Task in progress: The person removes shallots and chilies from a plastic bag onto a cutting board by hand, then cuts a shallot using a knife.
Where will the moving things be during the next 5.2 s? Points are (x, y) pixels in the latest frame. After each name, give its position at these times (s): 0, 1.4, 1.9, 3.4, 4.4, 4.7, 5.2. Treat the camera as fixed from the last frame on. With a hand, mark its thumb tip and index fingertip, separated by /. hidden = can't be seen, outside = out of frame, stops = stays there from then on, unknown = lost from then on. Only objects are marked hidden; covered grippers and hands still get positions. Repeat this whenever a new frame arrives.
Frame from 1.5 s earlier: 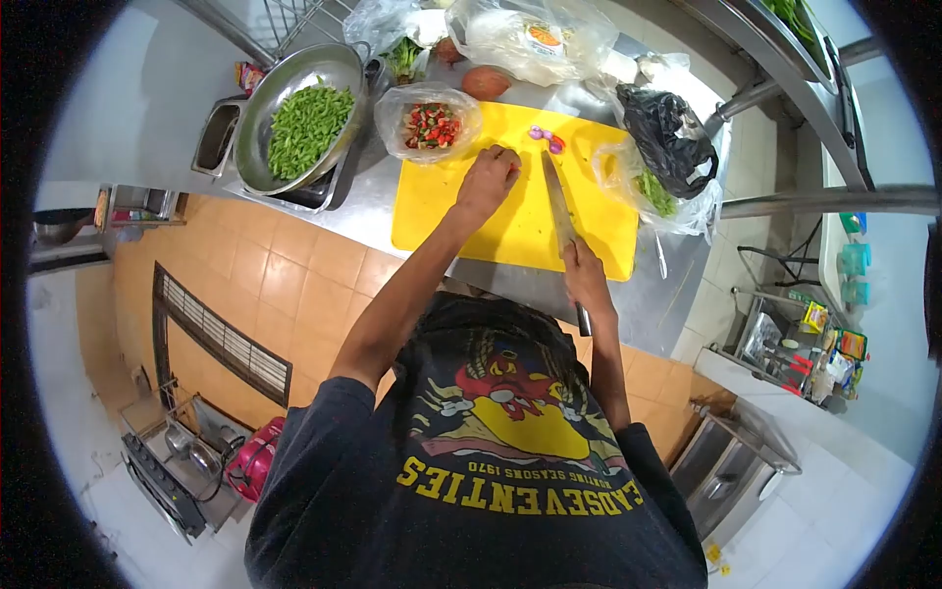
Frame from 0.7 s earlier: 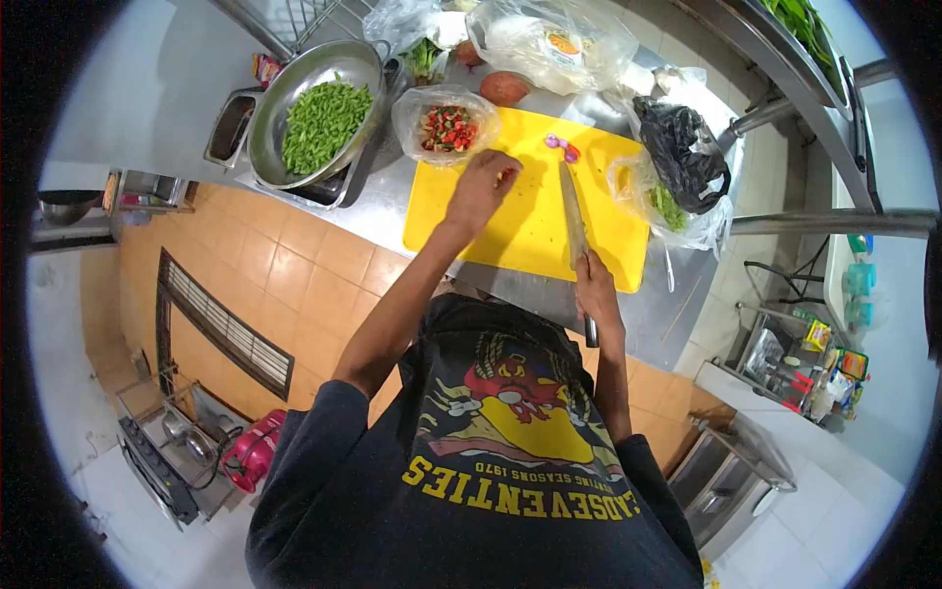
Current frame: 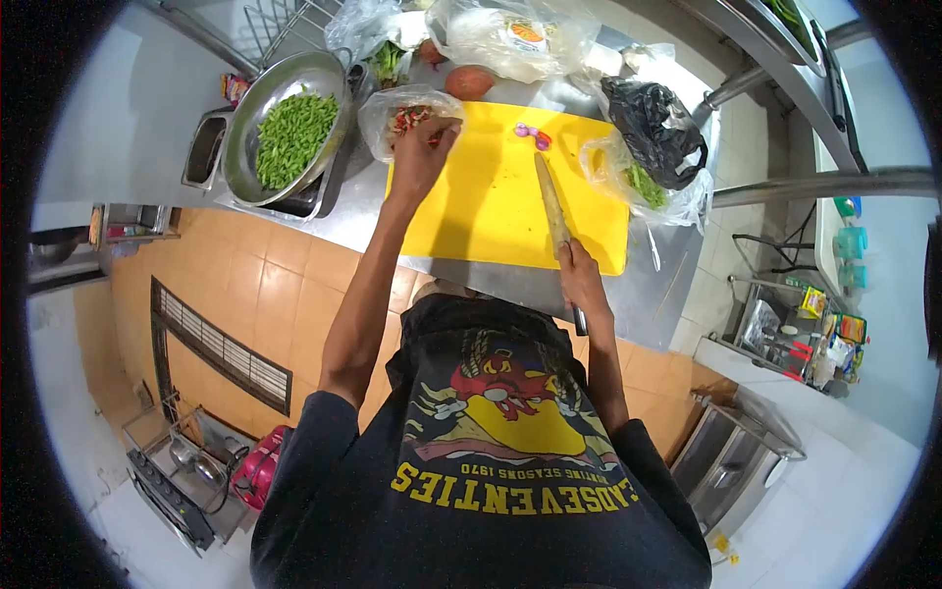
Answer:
long kitchen knife with black handle: (559, 236) (571, 241) (562, 242) (539, 240) (534, 243) (528, 233) (531, 247)
small reddish shallot: (543, 137) (547, 142) (490, 175) (505, 169) (498, 173) (501, 173) (487, 176)
left hand: (454, 124)/(454, 118) (545, 143)/(546, 137) (490, 173)/(491, 166) (505, 173)/(504, 167) (497, 175)/(493, 169) (497, 174)/(496, 169) (484, 177)/(483, 170)
right hand: (562, 241)/(562, 252) (573, 249)/(572, 253) (566, 249)/(567, 259) (540, 248)/(546, 247) (534, 250)/(540, 251) (526, 237)/(530, 236) (537, 252)/(540, 252)

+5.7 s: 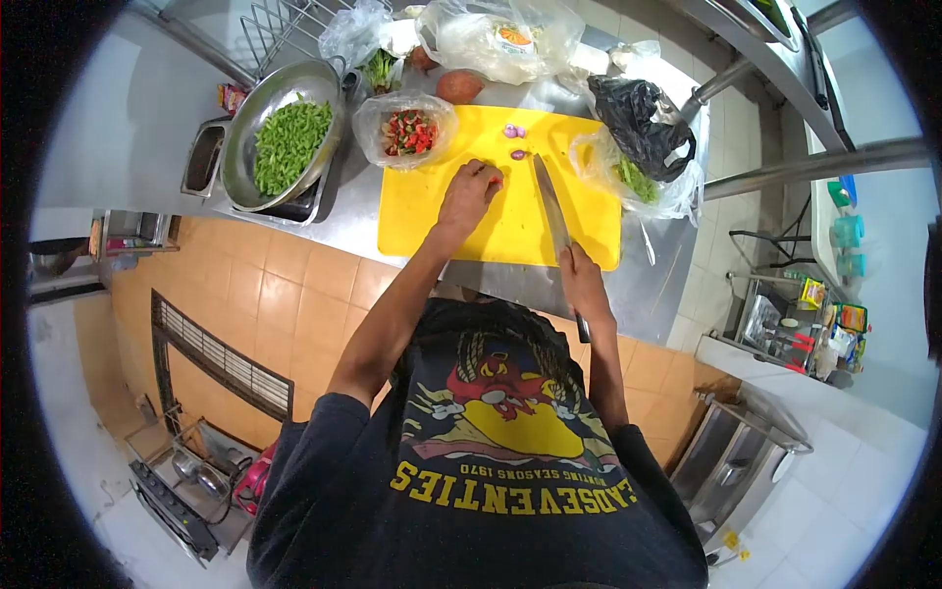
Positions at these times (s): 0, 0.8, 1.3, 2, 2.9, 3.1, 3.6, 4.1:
long kitchen knife with black handle: (561, 240) (562, 230) (571, 236) (554, 227) (547, 216) (529, 211) (497, 200) (498, 195)
purple shallot: (518, 155) (518, 155) (518, 155) (509, 155) (492, 182) (496, 184) (485, 197) (489, 194)
small reddish shallot: (496, 180) (408, 135) hidden hidden hidden hidden hidden hidden
left hand: (496, 183)/(495, 174) (416, 130)/(414, 117) (483, 147)/(485, 140) (511, 161)/(512, 150) (483, 173)/(487, 166) (487, 177)/(493, 168) (486, 187)/(493, 175) (487, 181)/(499, 169)
right hand: (564, 248)/(562, 259) (564, 238)/(560, 248) (573, 245)/(568, 249) (553, 235)/(551, 234) (546, 214)/(542, 208) (527, 215)/(535, 197) (492, 202)/(505, 187) (498, 198)/(510, 181)

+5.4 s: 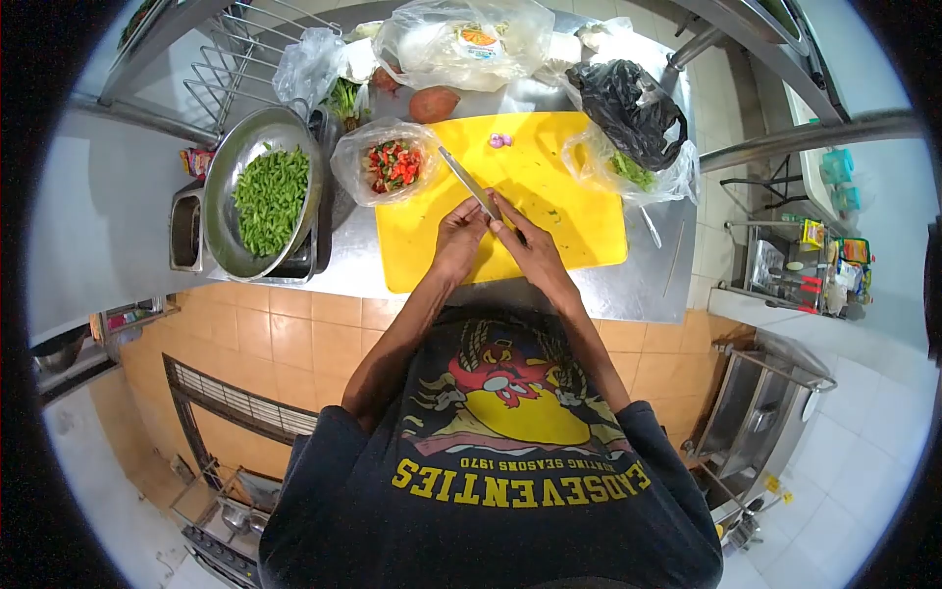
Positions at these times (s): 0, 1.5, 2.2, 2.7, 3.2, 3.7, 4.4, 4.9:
right hand: (494, 224)/(500, 193) (500, 223)/(503, 196) (495, 231)/(500, 196) (495, 219)/(504, 183) (491, 216)/(501, 189) (495, 221)/(500, 190) (511, 206)/(499, 195) (509, 211)/(499, 200)

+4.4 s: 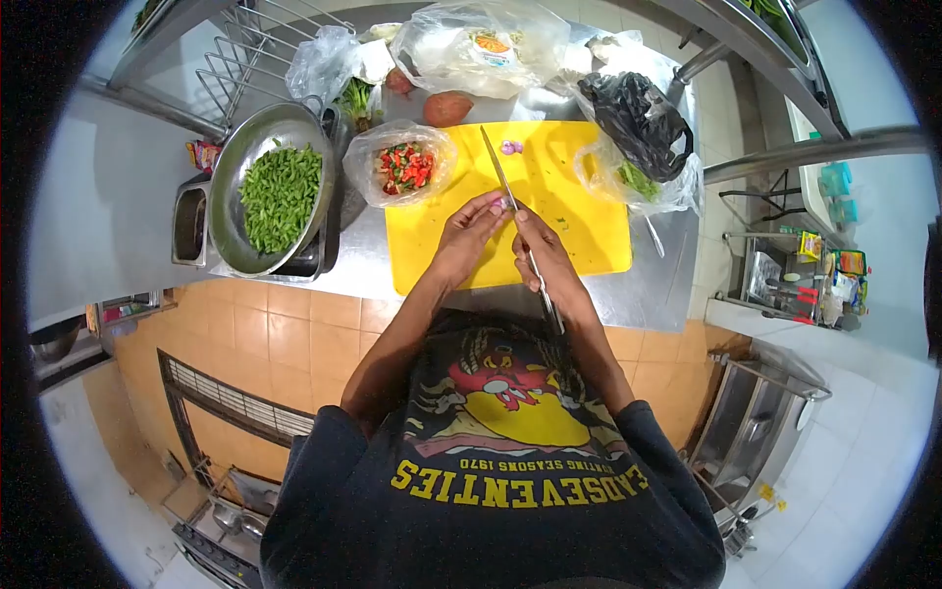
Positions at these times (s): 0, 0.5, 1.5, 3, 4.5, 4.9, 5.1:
long kitchen knife with black handle: (520, 218) (517, 218) (519, 218) (652, 211) (505, 227) stops
purple shallot: (502, 205) (503, 207) (502, 210) (487, 215) stops
left hand: (495, 205)/(501, 191) (496, 210)/(502, 197) (497, 213)/(503, 203) (480, 209)/(485, 198) stops
right hand: (524, 212)/(511, 201) (521, 217)/(510, 206) (524, 215)/(513, 206) (647, 188)/(649, 180) (505, 232)/(508, 201) (504, 235)/(500, 203) (503, 234)/(499, 201)

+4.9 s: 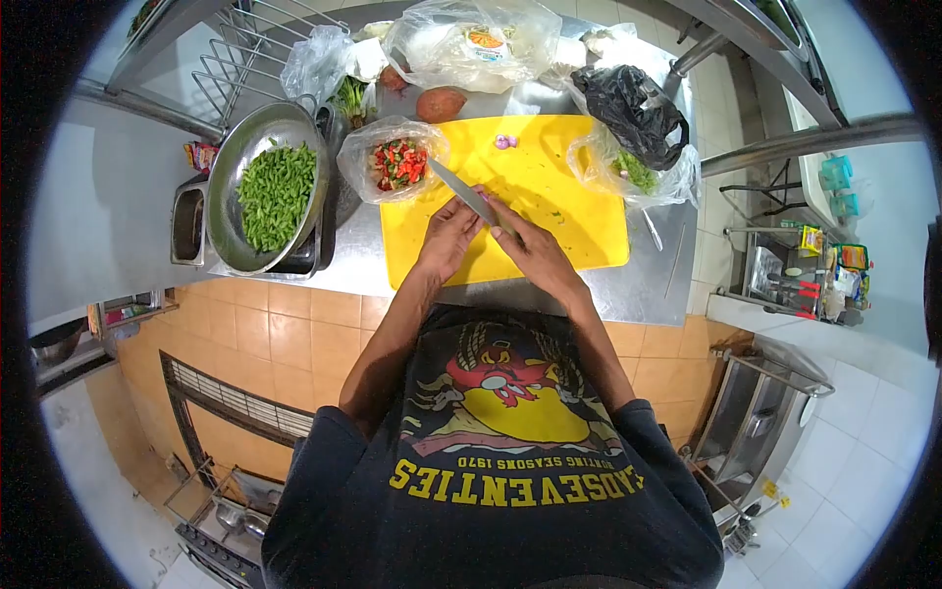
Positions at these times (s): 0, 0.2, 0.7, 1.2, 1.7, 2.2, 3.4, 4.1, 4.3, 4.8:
long kitchen knife with black handle: (497, 224) (496, 224) (502, 218) (500, 224) (508, 220) (500, 225) (505, 223) (518, 219) (520, 217) (527, 219)
left hand: (472, 198)/(480, 187) (472, 199)/(482, 189) (475, 200)/(483, 188) (478, 203)/(489, 189) (483, 203)/(488, 189) stops
right hand: (497, 229)/(493, 197) (496, 228)/(492, 196) (501, 221)/(500, 195) (504, 225)/(504, 192) (509, 222)/(505, 196) (504, 229)/(498, 203) (509, 226)/(501, 204) (521, 218)/(514, 200) (523, 219)/(515, 200) (529, 218)/(521, 201)

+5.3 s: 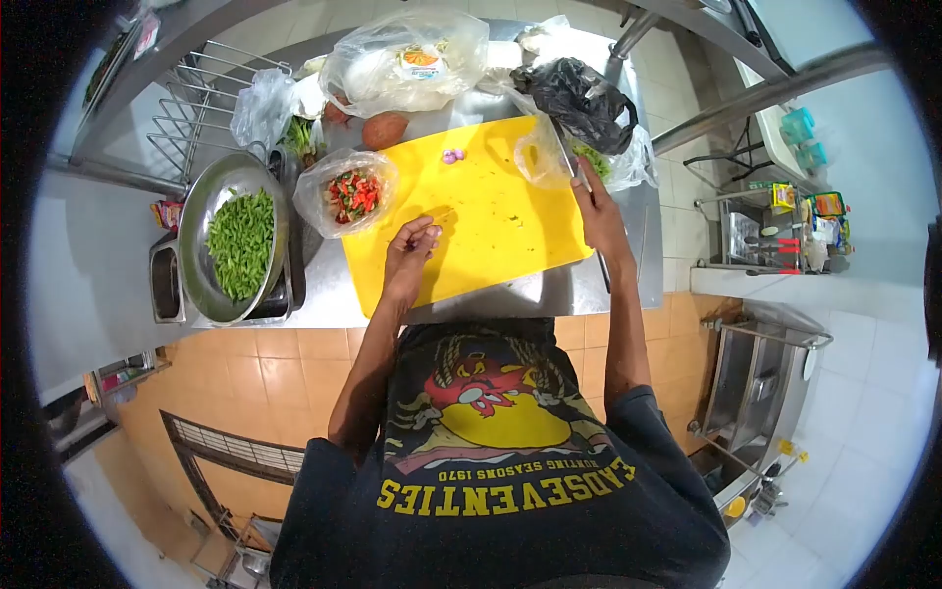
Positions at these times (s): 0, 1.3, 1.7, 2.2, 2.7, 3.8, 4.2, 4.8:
long kitchen knife with black handle: (580, 184) (498, 243) (500, 238) (502, 238) (500, 237) (485, 242) (485, 243) (490, 252)
purple shallot: (434, 230) (433, 213) (426, 213) (429, 212) (432, 208) (435, 197) stops
purple shallot peel: (575, 178) (592, 165) stops
left hand: (434, 228)/(435, 219) (434, 213)/(425, 209) (420, 221)/(421, 206) (426, 218)/(428, 207) (429, 212)/(428, 200) (437, 197)/(435, 192) stops
right hand: (573, 182)/(581, 164) (499, 239)/(504, 254) (501, 239)/(504, 246) (504, 239)/(503, 247) (506, 246)/(507, 245) (487, 250)/(493, 242) (487, 253)/(494, 250) (493, 258)/(497, 252)

